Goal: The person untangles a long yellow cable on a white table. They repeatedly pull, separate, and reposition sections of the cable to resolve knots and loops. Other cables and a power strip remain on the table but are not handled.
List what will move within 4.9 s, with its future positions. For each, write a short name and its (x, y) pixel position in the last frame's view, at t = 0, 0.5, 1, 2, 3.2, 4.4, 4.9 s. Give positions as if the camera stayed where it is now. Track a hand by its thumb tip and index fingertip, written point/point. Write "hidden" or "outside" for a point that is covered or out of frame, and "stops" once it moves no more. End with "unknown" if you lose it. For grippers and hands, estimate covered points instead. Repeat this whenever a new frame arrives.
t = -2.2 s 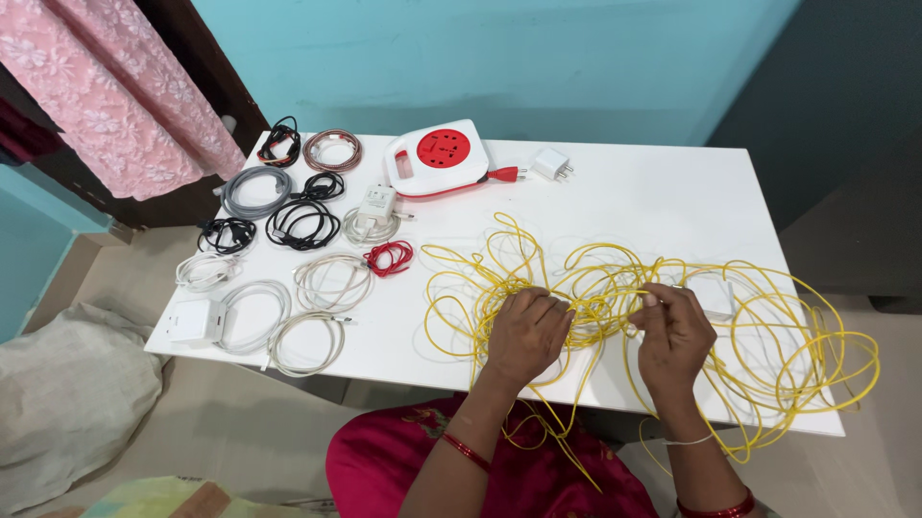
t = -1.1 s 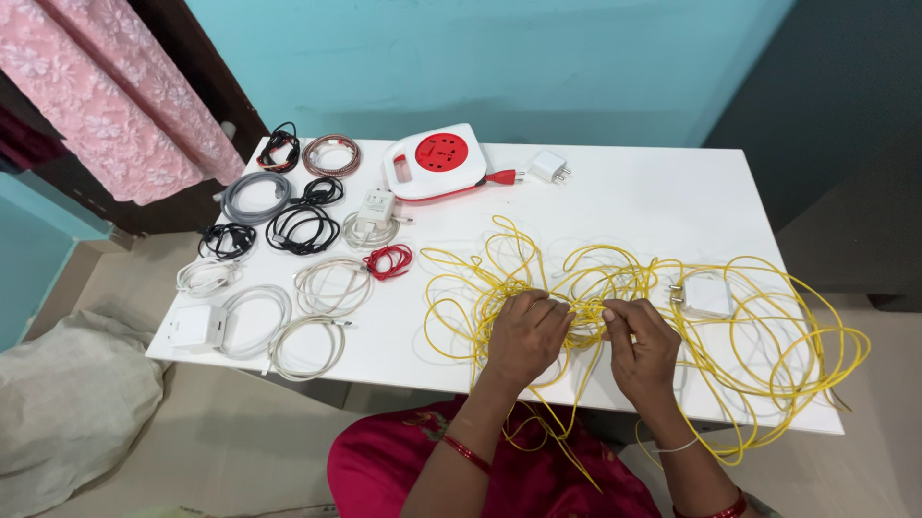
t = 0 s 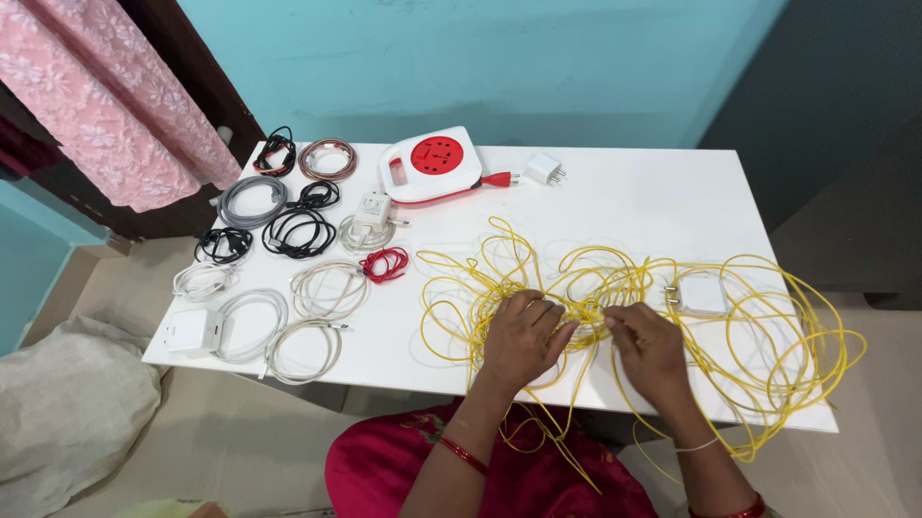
left hand: (574, 325)/(562, 309) (557, 316)/(559, 302) (549, 317)/(552, 298) (536, 313)/(544, 291) (519, 302)/(513, 290) (550, 311)/(536, 281) (511, 297)/(513, 274)
right hand: (609, 321)/(608, 313) (646, 299)/(648, 283) (610, 327)/(629, 279) (695, 295)/(699, 284) (596, 348)/(584, 341) (629, 319)/(623, 311) (656, 309)/(657, 304)

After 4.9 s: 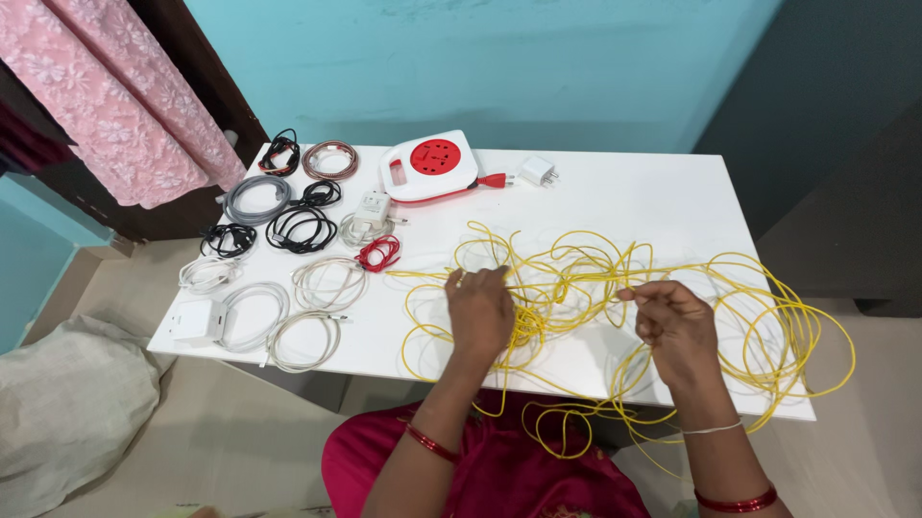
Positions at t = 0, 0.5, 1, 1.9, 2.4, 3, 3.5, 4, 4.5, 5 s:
left hand: (503, 290)/(506, 267) (576, 316)/(580, 281) (583, 301)/(585, 291) (570, 305)/(578, 296) (492, 264)/(494, 263) (573, 308)/(570, 281) (557, 283)/(552, 306) (488, 260)/(508, 269) (565, 283)/(571, 292) (558, 281)/(578, 303)
right hand: (642, 301)/(642, 296) (609, 304)/(608, 300) (597, 319)/(595, 312) (596, 326)/(593, 316) (597, 329)/(592, 320) (592, 325)/(592, 318) (591, 331)/(584, 316) (607, 326)/(606, 322) (596, 302)/(591, 299) (577, 340)/(576, 332)

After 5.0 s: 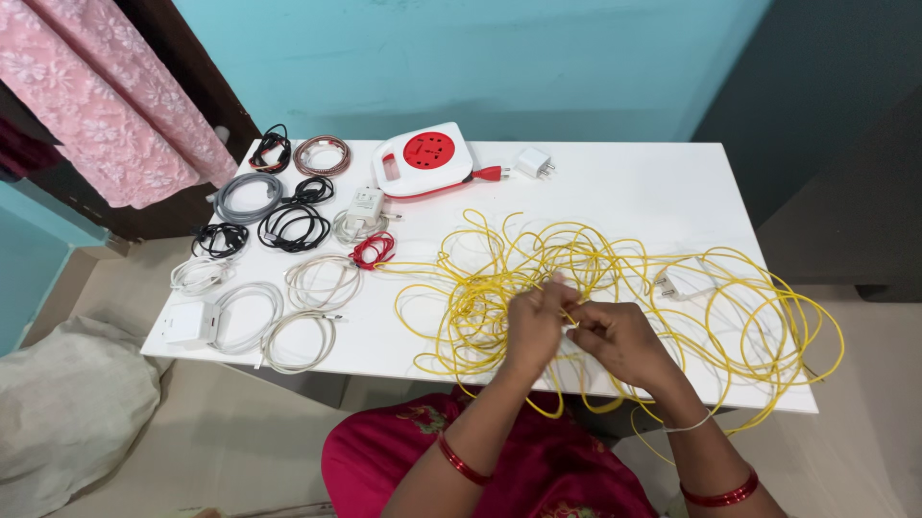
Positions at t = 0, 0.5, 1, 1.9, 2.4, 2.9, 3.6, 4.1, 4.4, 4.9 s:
long yellow cable: (576, 283) (571, 288) (570, 284) (564, 293) (560, 295) (567, 279) (577, 287) (572, 284) (578, 287) (581, 290)
left hand: (555, 276)/(575, 298) (533, 262)/(546, 270) (572, 294)/(582, 307) (426, 256)/(444, 268) (410, 256)/(423, 267) (578, 295)/(576, 297) (578, 330)/(579, 314) (575, 339)/(571, 326) (579, 336)/(566, 284) (529, 290)/(554, 286)
right hand: (575, 335)/(574, 327) (585, 323)/(588, 332) (577, 325)/(573, 327) (646, 305)/(645, 306) (628, 306)/(632, 305) (574, 325)/(577, 273) (591, 325)/(586, 324) (531, 347)/(516, 320) (602, 289)/(593, 278) (627, 293)/(629, 277)

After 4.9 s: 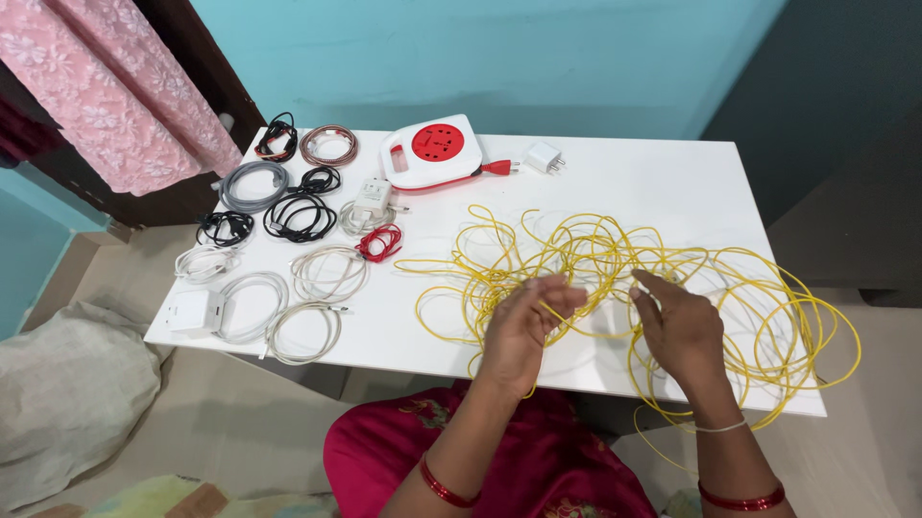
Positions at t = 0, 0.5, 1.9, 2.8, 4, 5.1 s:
long yellow cable: (591, 291) (583, 294) (591, 300) (583, 309) (566, 318) (615, 302)
left hand: (538, 289)/(563, 286) (635, 365)/(616, 370) (568, 298)/(571, 291) (570, 305)/(579, 293) (543, 308)/(553, 289) (502, 284)/(491, 244)
right hand: (637, 294)/(638, 278) (603, 320)/(614, 295) (700, 296)/(693, 285) (598, 297)/(596, 292) (578, 315)/(569, 297) (746, 268)/(732, 276)

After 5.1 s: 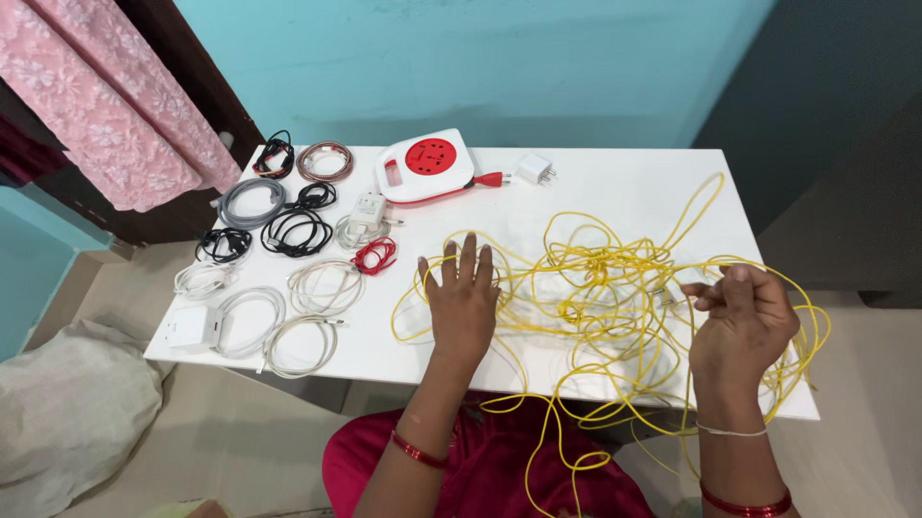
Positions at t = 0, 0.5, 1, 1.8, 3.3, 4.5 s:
long yellow cable: (605, 305) (597, 313) (598, 314) (590, 333) (577, 335) (581, 319)
left hand: (495, 289)/(483, 249) (567, 303)/(572, 273) (450, 264)/(439, 248) (555, 305)/(559, 298) (543, 287)/(533, 296) (498, 293)/(496, 287)
right hand: (732, 268)/(719, 277) (626, 300)/(619, 303) (779, 264)/(766, 275) (705, 278)/(693, 282) (604, 318)/(596, 276) (686, 269)/(683, 268)

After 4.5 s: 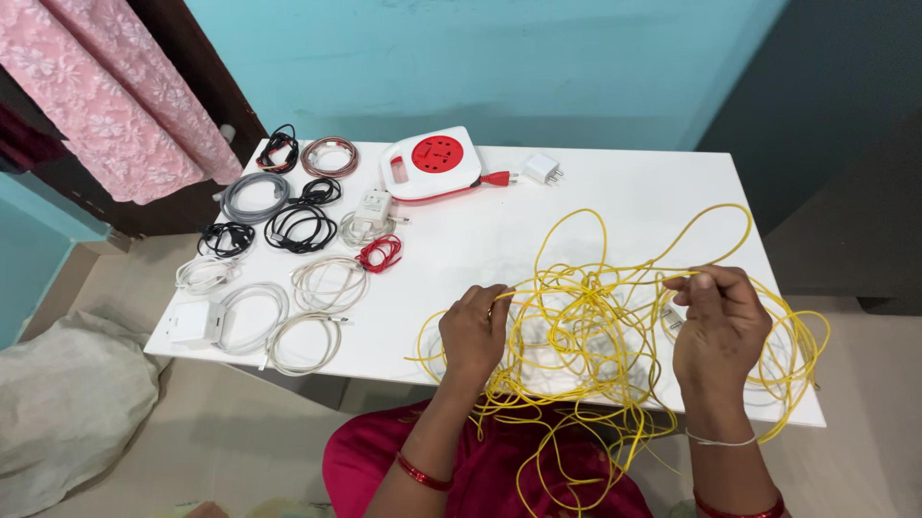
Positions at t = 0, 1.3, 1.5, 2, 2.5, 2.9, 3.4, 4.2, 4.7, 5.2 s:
long yellow cable: (591, 324) (595, 348) (593, 351) (583, 358) (582, 342) (611, 332) (617, 344) (604, 338) stops
left hand: (507, 295)/(504, 289) (567, 312)/(559, 301) (572, 311)/(564, 307) (563, 337)/(575, 316) (542, 304)/(545, 300) (505, 274)/(497, 255) (600, 314)/(589, 310) (542, 279)/(540, 284) (580, 345)/(570, 341) (591, 326)/(568, 331)
right hand: (699, 277)/(696, 275) (679, 298)/(682, 287) (631, 319)/(640, 285) (585, 328)/(583, 317) (608, 317)/(606, 314) (665, 296)/(668, 295) (644, 307)/(643, 308) (641, 311)/(638, 310) (635, 311)/(631, 313) (630, 318)/(625, 323)

